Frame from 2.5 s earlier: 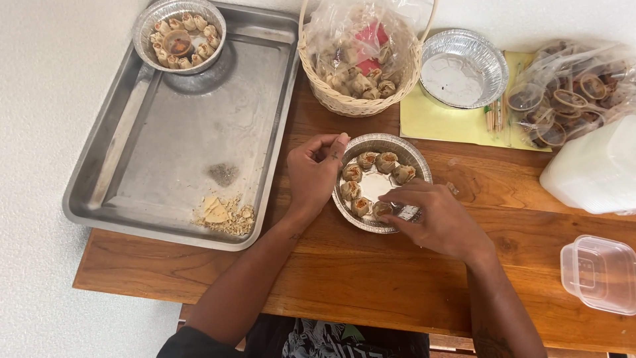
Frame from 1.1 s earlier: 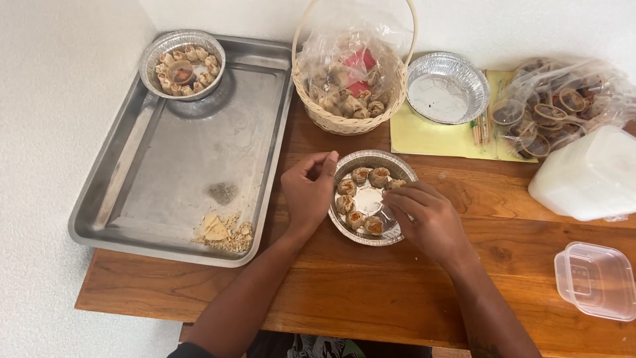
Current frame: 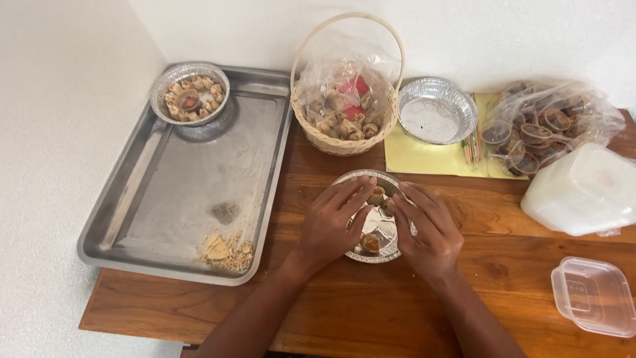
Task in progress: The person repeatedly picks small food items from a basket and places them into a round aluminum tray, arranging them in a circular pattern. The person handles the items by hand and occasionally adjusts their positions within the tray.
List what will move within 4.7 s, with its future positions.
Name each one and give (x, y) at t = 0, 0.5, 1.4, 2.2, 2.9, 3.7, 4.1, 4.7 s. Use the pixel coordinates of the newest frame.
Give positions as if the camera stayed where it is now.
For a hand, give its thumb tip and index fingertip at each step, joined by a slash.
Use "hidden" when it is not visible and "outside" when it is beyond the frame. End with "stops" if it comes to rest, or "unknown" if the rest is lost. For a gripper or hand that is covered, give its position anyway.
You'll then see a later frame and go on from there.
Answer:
pale folded dumpling with orange filling: hidden hidden hidden (386, 157) (384, 207) (381, 207) (382, 211) (384, 216)
left hand: (375, 204)/(379, 182) (373, 204)/(377, 182) (361, 199)/(364, 197) (358, 200)/(364, 187) (379, 216)/(377, 192) (377, 215)/(376, 205) (380, 221)/(375, 205) (386, 227)/(379, 202)
right hand: (394, 199)/(392, 199) (391, 198)/(389, 198) (335, 103)/(342, 100) (375, 169)/(386, 142) (381, 221)/(386, 195) (387, 221)/(386, 198) (388, 221)/(383, 199) (394, 223)/(385, 209)

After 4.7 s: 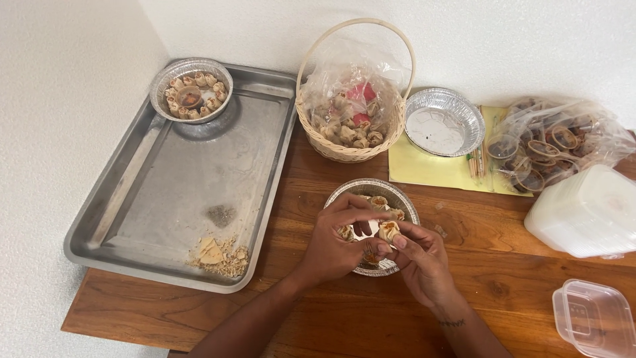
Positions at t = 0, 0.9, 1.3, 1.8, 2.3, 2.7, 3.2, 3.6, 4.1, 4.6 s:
left hand: (391, 245)/(385, 219) (387, 234)/(378, 219) (384, 233)/(384, 216) (385, 230)/(383, 213) (387, 242)/(383, 222) (387, 239)/(374, 226) (385, 240)/(377, 227) (384, 234)/(378, 229) (385, 239)/(385, 219) (385, 233)/(382, 216)
right hand: (398, 239)/(388, 224) (377, 245)/(390, 216) (385, 240)/(393, 213) (387, 240)/(392, 214) (387, 244)/(391, 219) (391, 238)/(391, 219) stops

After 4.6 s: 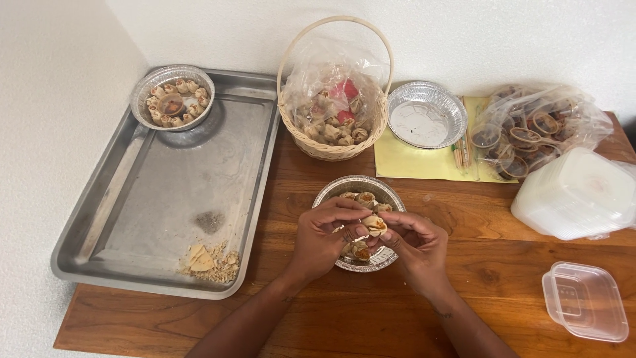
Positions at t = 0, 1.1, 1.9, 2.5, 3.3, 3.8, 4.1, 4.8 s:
pale folded dumpling with orange filling: (375, 226) (376, 220) (376, 219) (369, 213) (373, 218) stops

